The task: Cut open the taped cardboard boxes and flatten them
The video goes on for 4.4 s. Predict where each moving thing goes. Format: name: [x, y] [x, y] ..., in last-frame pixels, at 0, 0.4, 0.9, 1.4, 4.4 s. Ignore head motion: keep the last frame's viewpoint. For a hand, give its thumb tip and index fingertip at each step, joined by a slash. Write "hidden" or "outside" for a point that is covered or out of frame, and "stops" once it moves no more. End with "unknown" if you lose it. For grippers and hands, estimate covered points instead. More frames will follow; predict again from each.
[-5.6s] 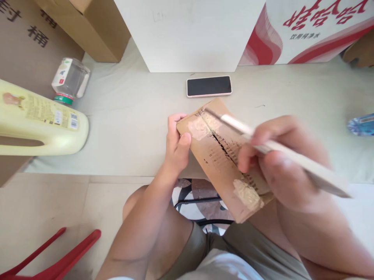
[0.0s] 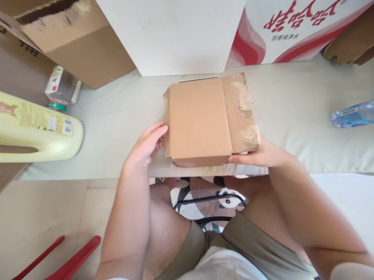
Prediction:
brown cardboard box with torn tape: [205, 121] [195, 109] [197, 112] [189, 136] hidden
left hand: [170, 127]/[171, 128] [143, 115]/[160, 114] [151, 121]/[153, 120] [146, 113]/[150, 118] [118, 111]/[127, 132]
right hand: [226, 161]/[219, 148] [217, 143]/[217, 136] [234, 121]/[226, 113] [234, 129]/[224, 128] unknown

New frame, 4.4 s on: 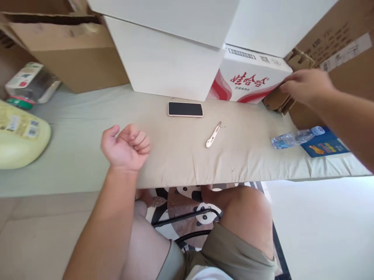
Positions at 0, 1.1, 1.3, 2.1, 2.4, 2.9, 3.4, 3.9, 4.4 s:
brown cardboard box with notched flaps: [76, 54] [81, 60] [71, 67] [163, 144] [177, 143] [176, 142] [172, 146] stops
left hand: [116, 121]/[123, 140] [49, 127]/[58, 145] [42, 138]/[51, 152] [111, 130]/[121, 116] [124, 126]/[139, 113] [110, 135]/[124, 138] [121, 145]/[129, 137] [151, 137]/[150, 122] [146, 135]/[153, 126]

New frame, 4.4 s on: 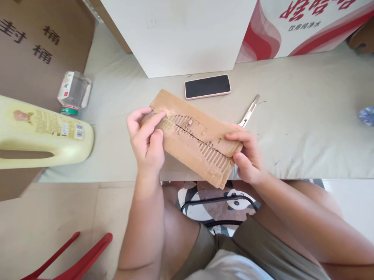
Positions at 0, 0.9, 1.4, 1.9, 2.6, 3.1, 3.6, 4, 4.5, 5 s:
brown cardboard box with notched flaps: [192, 138] [170, 144] [161, 124] [187, 103] [197, 108] [188, 128] [187, 135] stops
white utility knife: [249, 112] [249, 112] [249, 112] [249, 112] [249, 112] [249, 112] [249, 114] [247, 117] [269, 97] [300, 219]
left hand: [159, 128]/[164, 116] [121, 131]/[129, 117] unknown
right hand: [232, 155]/[224, 140] [224, 150]/[215, 129] [221, 165]/[211, 139] [224, 155]/[226, 121] [236, 149]/[238, 111] [227, 147]/[215, 122] [239, 128]/[238, 122] [236, 133]/[236, 134] [282, 126]/[258, 112] [263, 256]/[254, 228]

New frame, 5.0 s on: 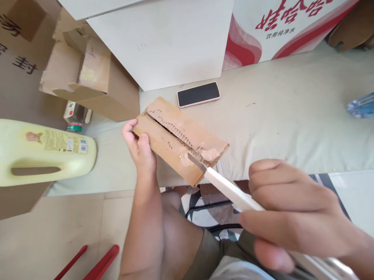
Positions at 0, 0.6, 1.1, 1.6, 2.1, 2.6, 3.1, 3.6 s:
white utility knife: [257, 212] [240, 210] [236, 204] [231, 209] [232, 206] [247, 218] [249, 207] [281, 185]
right hand: [236, 248]/[235, 225] [212, 219]/[224, 209] [212, 232]/[217, 205] [211, 198]/[214, 202] [212, 193]/[214, 200] [222, 197]/[223, 211] [227, 184]/[223, 197] [242, 165]/[245, 189]

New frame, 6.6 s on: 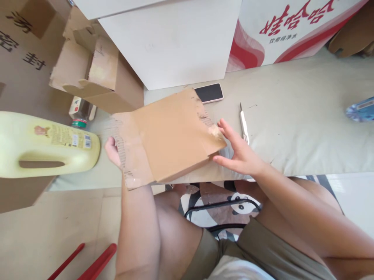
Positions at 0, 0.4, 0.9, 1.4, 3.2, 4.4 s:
brown cardboard box with notched flaps: [169, 138] [174, 139] [175, 133] [180, 131] [181, 130] [195, 135]
left hand: [111, 134]/[132, 124] [124, 131]/[140, 127] [122, 127]/[144, 125] [127, 128]/[149, 132] unknown
right hand: [212, 159]/[215, 118] [209, 166]/[210, 123] [214, 149]/[212, 126] [223, 136]/[214, 130] [233, 133]/[227, 141] [248, 113]/[246, 105]

